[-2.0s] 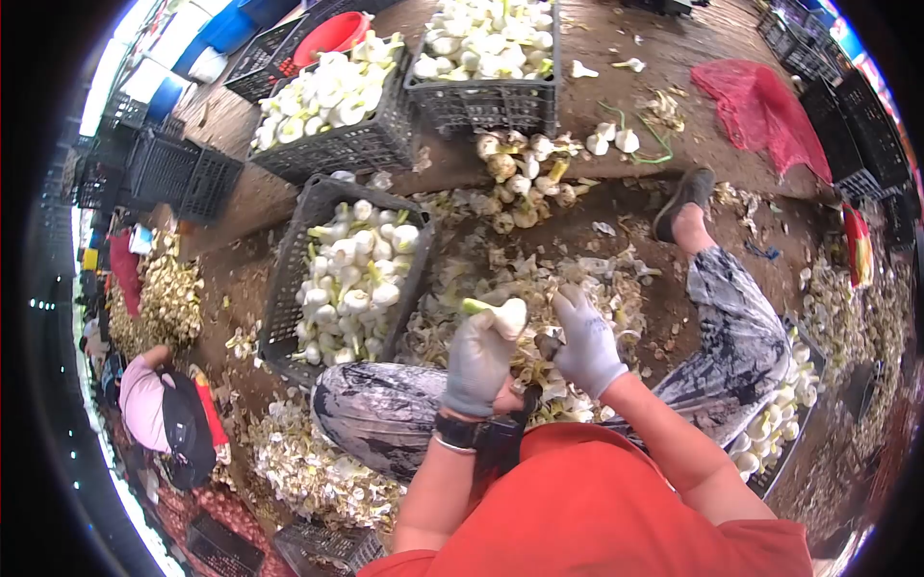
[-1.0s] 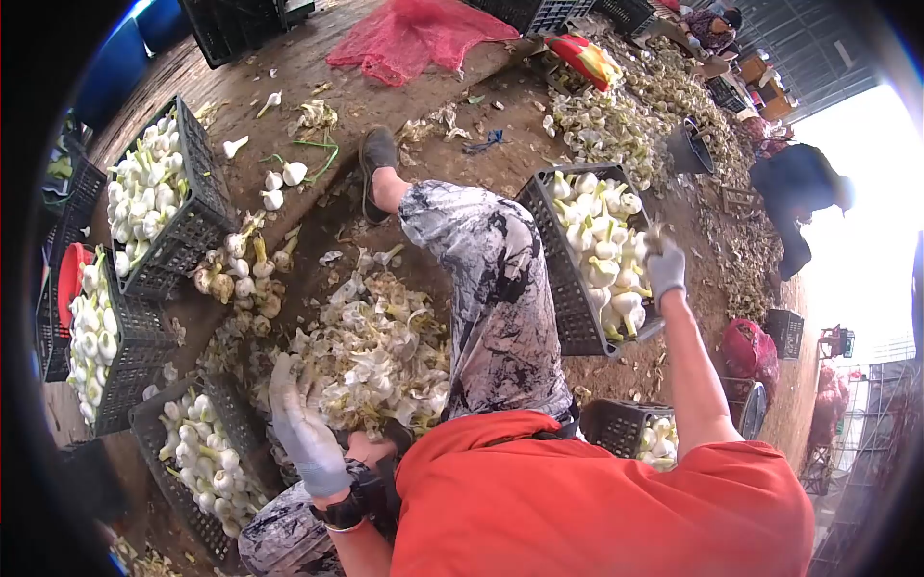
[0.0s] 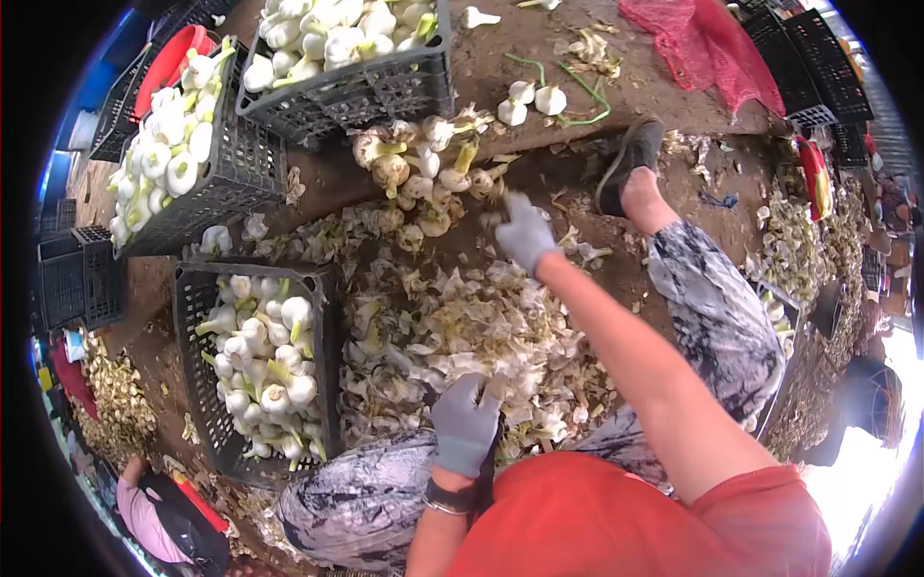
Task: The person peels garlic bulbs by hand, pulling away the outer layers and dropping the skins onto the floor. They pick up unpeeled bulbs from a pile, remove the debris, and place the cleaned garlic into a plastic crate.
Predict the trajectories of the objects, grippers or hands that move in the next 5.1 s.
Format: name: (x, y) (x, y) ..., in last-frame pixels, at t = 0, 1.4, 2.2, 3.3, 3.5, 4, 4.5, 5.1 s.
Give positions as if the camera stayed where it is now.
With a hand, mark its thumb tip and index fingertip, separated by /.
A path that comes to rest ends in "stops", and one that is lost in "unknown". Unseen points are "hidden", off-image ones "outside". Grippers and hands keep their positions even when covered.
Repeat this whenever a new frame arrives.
garlic bulb: (453, 179) (490, 406) (519, 417) (781, 327) hidden hidden hidden hidden
garlic bulb: (481, 183) (481, 183) (481, 183) (481, 183) (481, 183) (481, 183) (461, 221) (466, 386)
left hand: (493, 386)/(487, 385) (524, 444)/(501, 396) (542, 464)/(534, 401) (491, 417)/(495, 404) (497, 404)/(491, 395) (498, 374)/(499, 361) (480, 347)/(455, 318) (490, 401)/(450, 358)
right hand: (489, 221)/(498, 204) (519, 415)/(507, 398) (542, 412)/(524, 387) (807, 343)/(806, 327) (796, 355)/(802, 349) (653, 190)/(637, 173) (463, 218)/(463, 206) (481, 361)/(480, 360)

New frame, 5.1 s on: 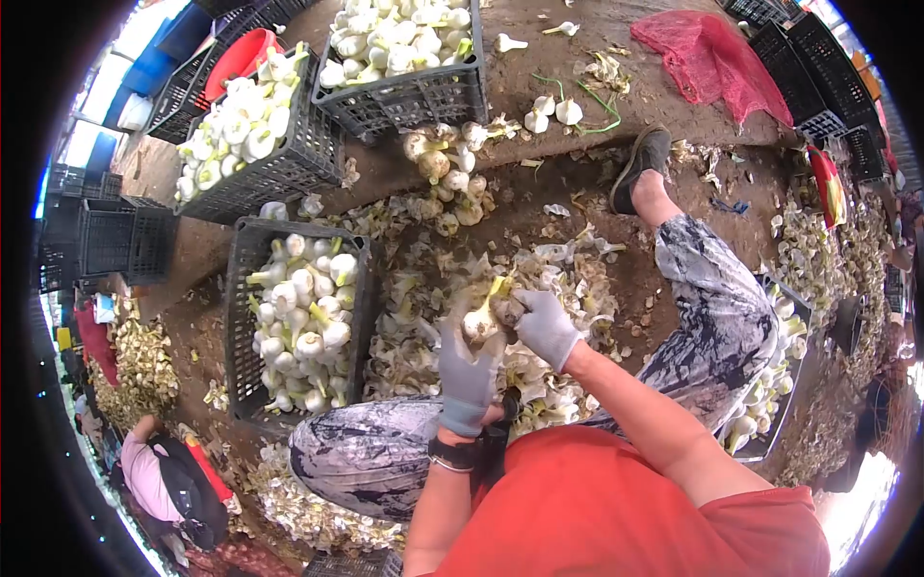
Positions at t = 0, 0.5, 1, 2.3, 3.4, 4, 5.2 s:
garlic bulb: (481, 322) (486, 342) (497, 351) (487, 344) (534, 362) (555, 329) hidden
left hand: (500, 336)/(470, 298) (462, 339)/(483, 310) (504, 354)/(473, 314) (484, 342)/(492, 332) (525, 340)/(534, 323) (554, 367)/(535, 325) (412, 297)/(398, 283)
right hand: (496, 308)/(497, 313) (507, 343)/(498, 334) (524, 332)/(512, 318) (508, 339)/(509, 332) (538, 361)/(530, 332) (576, 291)/(553, 299) (483, 212)/(484, 199)

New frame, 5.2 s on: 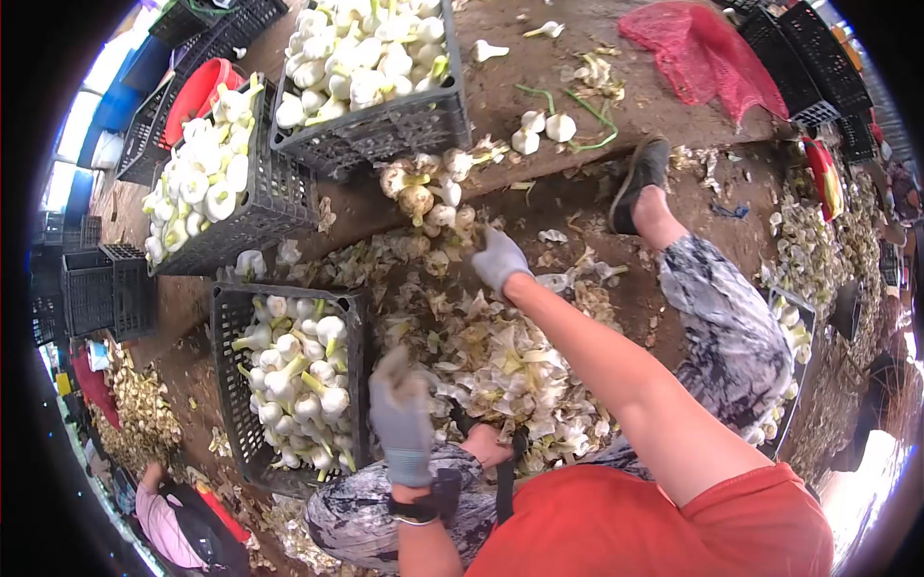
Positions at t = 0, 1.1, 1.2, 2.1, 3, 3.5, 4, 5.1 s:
garlic bulb: hidden (481, 412) (483, 416) (537, 447) (580, 390) (801, 358) hidden hidden
garlic bulb: (456, 247) (456, 247) (456, 247) (456, 247) (456, 247) (456, 247) (456, 247) (473, 384)
left hand: (410, 374)/(393, 356) (497, 425)/(462, 379) (480, 431)/(463, 383) (533, 443)/(515, 410) (533, 454)/(520, 434) (572, 455)/(570, 436) (508, 394)/(500, 387) (494, 403)/(451, 376)
right hand: (475, 252)/(475, 236) (505, 386)/(501, 383) (513, 398)/(507, 395) (552, 431)/(539, 417) (604, 356)/(585, 361) (802, 357)/(811, 356) (779, 269)/(775, 256) (496, 371)/(492, 360)

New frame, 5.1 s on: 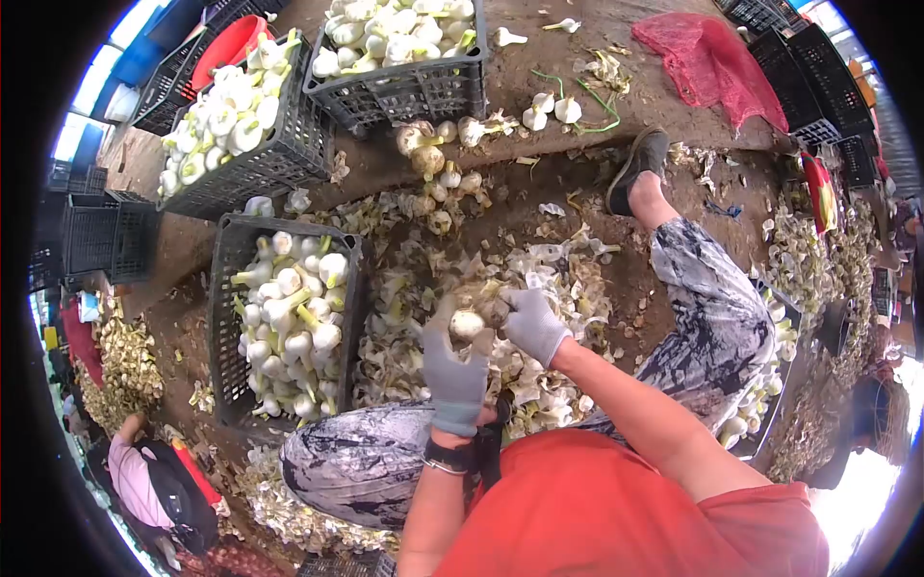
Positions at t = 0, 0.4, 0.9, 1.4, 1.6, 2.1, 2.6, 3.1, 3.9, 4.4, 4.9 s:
garlic bulb: (466, 325) (474, 327) (523, 383) (539, 337) (563, 299) (544, 316) (621, 314) hidden hidden hidden hidden
garlic bulb: (439, 221) (439, 221) (439, 221) (439, 221) (439, 221) (439, 221) (439, 221) (439, 221) (453, 253) (470, 319) (469, 333)
left hand: (488, 332)/(449, 302) (491, 344)/(467, 311) (505, 351)/(544, 370) (511, 367)/(518, 356) (527, 418)/(517, 391) (610, 425)/(591, 420) (535, 380)/(534, 366) (503, 363)/(495, 355) (463, 304)/(432, 280) (475, 324)/(460, 289) (474, 338)/(472, 306)
right hand: (492, 303)/(488, 296) (515, 328)/(504, 324) (533, 334)/(518, 328) (570, 313)/(556, 313) (592, 285)/(578, 281) (565, 289)/(553, 294) (687, 314)/(692, 298) (779, 361)/(778, 358) (458, 239)/(448, 240) (487, 301)/(485, 304) (497, 331)/(482, 316)

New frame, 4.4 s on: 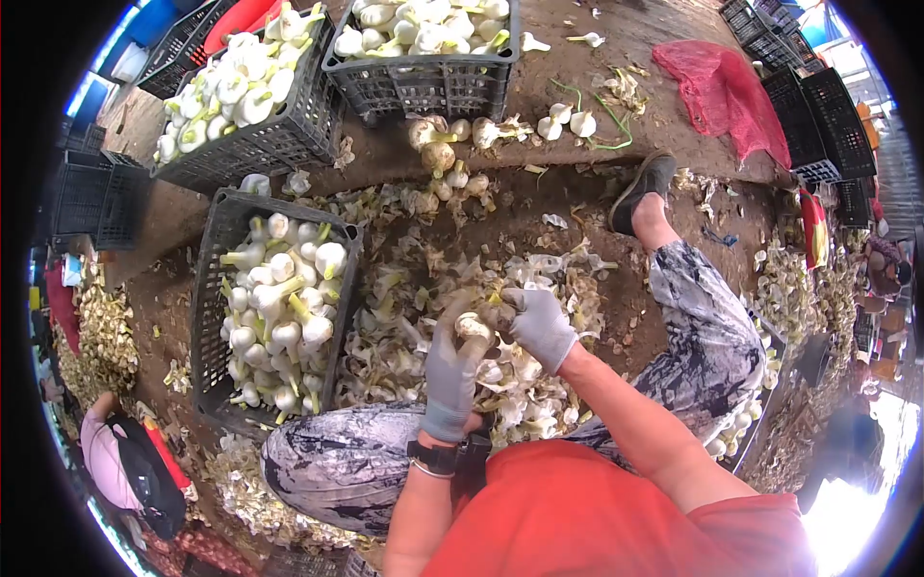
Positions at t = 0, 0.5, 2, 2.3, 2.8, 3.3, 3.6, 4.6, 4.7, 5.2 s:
garlic bulb: (472, 330) (475, 349) (533, 366) (544, 335) (534, 354) (532, 349) (534, 360) (545, 357) (552, 355) (476, 343)
left hand: (481, 338)/(467, 300) (485, 354)/(481, 319) (516, 362)/(514, 357) (513, 394)/(492, 363) (509, 377)/(517, 344) (518, 376)/(514, 358) (504, 389)/(514, 352) (497, 403)/(504, 391) (464, 407)/(472, 385) (436, 416)/(452, 412)
right hand: (493, 314)/(490, 317) (504, 347)/(490, 331) (549, 345)/(541, 343) (571, 336)/(563, 328) (550, 369)/(552, 352) (559, 367)/(558, 352) (561, 377)/(556, 360) (574, 353)/(543, 344) (578, 352)/(547, 344) (491, 341)/(481, 327)

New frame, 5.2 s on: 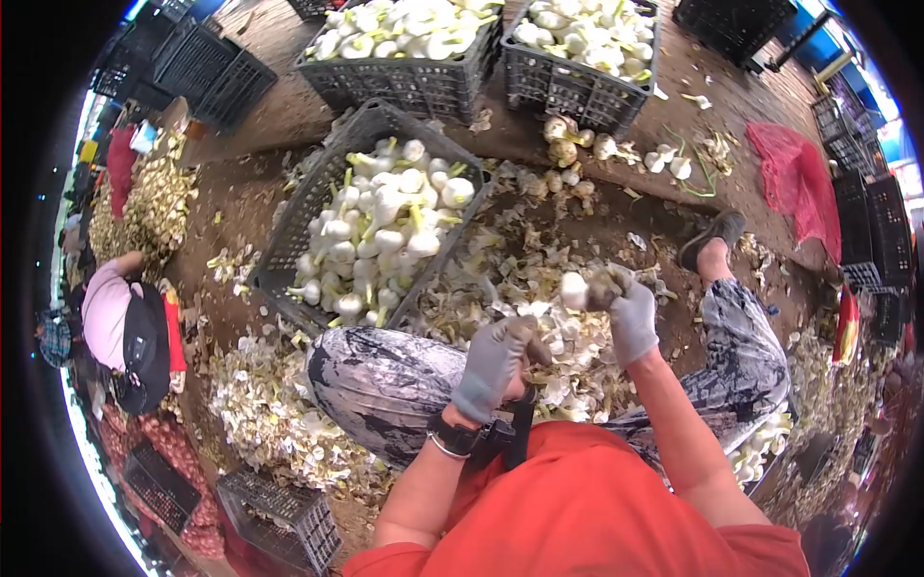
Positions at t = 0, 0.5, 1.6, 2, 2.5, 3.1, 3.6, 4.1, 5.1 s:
garlic bulb: (585, 189) (585, 189) (538, 293) (541, 297) (537, 334) (577, 328) (592, 323) (721, 356) hidden
left hand: (534, 331)/(540, 340) (552, 306)/(545, 296) (575, 290)/(565, 251) (589, 298)/(579, 266) (564, 295)/(595, 327) (589, 317)/(593, 319) (562, 332)/(550, 326) (605, 355)/(603, 345) (576, 289)/(574, 291)
right hand: (591, 289)/(585, 276) (584, 263)/(585, 259) (615, 268)/(611, 254) (599, 291)/(590, 289) (600, 326)/(596, 311) (627, 320)/(618, 311) (649, 312)/(641, 305) (792, 351)/(781, 339) (615, 209)/(610, 201)

